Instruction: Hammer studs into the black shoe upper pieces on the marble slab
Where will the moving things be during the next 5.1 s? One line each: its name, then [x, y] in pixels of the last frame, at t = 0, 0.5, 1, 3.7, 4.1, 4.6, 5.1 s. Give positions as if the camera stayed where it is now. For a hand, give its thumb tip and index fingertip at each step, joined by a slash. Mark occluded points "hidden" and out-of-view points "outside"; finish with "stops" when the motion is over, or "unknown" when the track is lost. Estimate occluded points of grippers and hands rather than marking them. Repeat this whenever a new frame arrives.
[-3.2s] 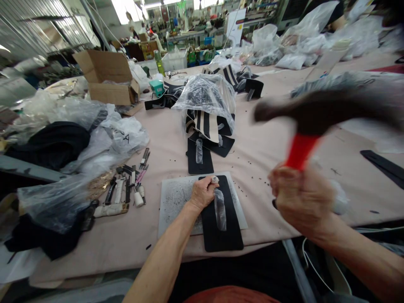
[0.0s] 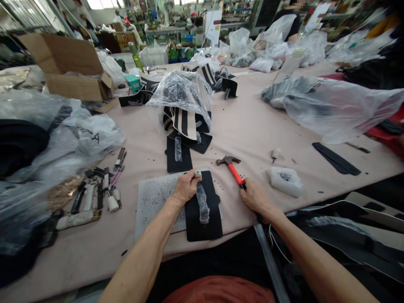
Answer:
claw hammer with red and black handle: [242, 184] [239, 171] [237, 183] [244, 185] stops
metal punch with white wrapping: [198, 175] [197, 176] [198, 176] hidden [153, 191] [154, 188] [155, 187]
black upper piece with wrapped strap: [179, 153] [179, 153] [179, 153] [179, 153] [179, 153] [176, 154] [199, 213]
right hand: [241, 187]/[241, 186] [236, 177]/[241, 185] [239, 184]/[245, 191] [152, 202]/[148, 199] [186, 149]/[189, 148] [175, 141]/[176, 136] [193, 201]/[195, 190]

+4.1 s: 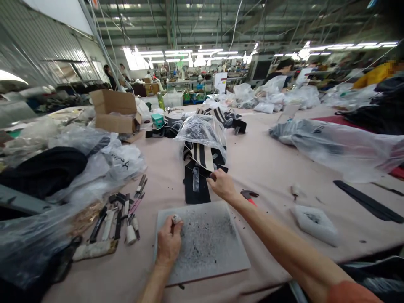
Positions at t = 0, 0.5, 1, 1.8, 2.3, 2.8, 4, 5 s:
claw hammer with red and black handle: [252, 203] [252, 203] [252, 203] [252, 203] [252, 203] [270, 229] [264, 221] [266, 231]
metal punch with white wrapping: [175, 221] [177, 218] [178, 216] [210, 205] [212, 207] [217, 209] [215, 210] [183, 200]
black upper piece with wrapped strap: [197, 183] [195, 183] [223, 255] [224, 250] [225, 250] [225, 248] [225, 251] [219, 240]
left hand: [180, 221]/[180, 222] [181, 219]/[180, 220] [183, 218]/[181, 217] [215, 207]/[213, 206] [217, 209]/[216, 208] [218, 213]/[220, 214] [217, 213]/[219, 215] [189, 199]/[187, 200]
right hand: [208, 179]/[210, 178] [197, 171]/[197, 166] [218, 237]/[217, 224] [219, 229]/[216, 221] [223, 226]/[219, 220] [263, 227]/[263, 227] [259, 220]/[261, 221] [232, 229]/[232, 218]

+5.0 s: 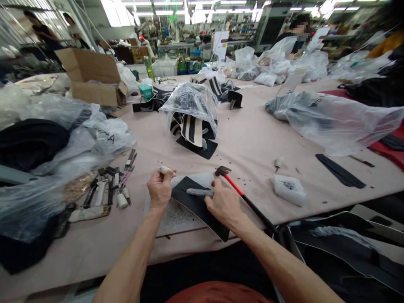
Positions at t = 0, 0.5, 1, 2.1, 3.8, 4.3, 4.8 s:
metal punch with white wrapping: [166, 171] [187, 176] [187, 175] [192, 178] hidden hidden [151, 191]
left hand: [171, 170]/[170, 171] [191, 176]/[189, 178] [192, 176]/[191, 176] [194, 182]/[196, 182] unknown
right hand: [211, 195]/[212, 186] [196, 204]/[200, 190] [188, 202]/[194, 195] [239, 196]/[240, 200] unknown

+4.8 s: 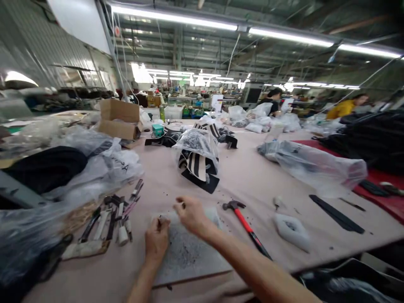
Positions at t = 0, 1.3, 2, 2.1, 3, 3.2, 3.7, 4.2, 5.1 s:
claw hammer with red and black handle: [250, 231] [250, 231] [250, 231] [250, 231] [250, 231] [250, 231] [252, 228] [249, 204] [249, 228]
metal punch with white wrapping: [160, 222] [167, 221] [170, 215] [169, 214] [202, 205] [202, 205] [203, 208] [205, 209] [206, 210]
black upper piece with striped side: [196, 166] hidden [210, 237] [211, 243] [218, 237] [217, 237] [215, 242] stops
left hand: [168, 218]/[166, 226] [174, 225]/[172, 229] [174, 215]/[172, 217] [175, 214]/[172, 215] [207, 206]/[205, 207] [207, 207]/[205, 207] [207, 211]/[207, 212] stops

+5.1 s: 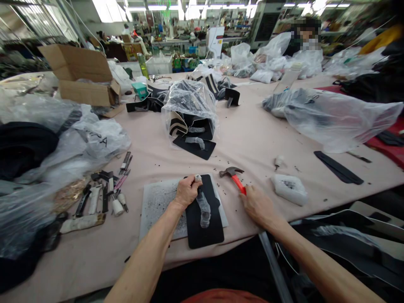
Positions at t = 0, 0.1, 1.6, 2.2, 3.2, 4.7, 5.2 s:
claw hammer with red and black handle: [244, 192] [250, 197] [250, 197] [250, 197] [249, 187] hidden hidden
right hand: [242, 192]/[243, 192] [224, 201]/[218, 191] [196, 201]/[201, 192] [203, 203]/[202, 191] [245, 184]/[244, 192] unknown

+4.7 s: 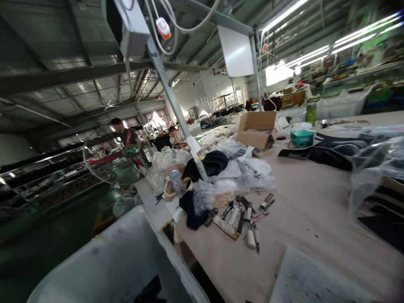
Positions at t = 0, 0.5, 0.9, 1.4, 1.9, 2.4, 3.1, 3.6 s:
metal punch with white wrapping: hidden hidden hidden [323, 259] [325, 261] [331, 264] outside outside
black upper piece with wrapped strap: [386, 229] [386, 229] [386, 229] outside outside outside outside outside

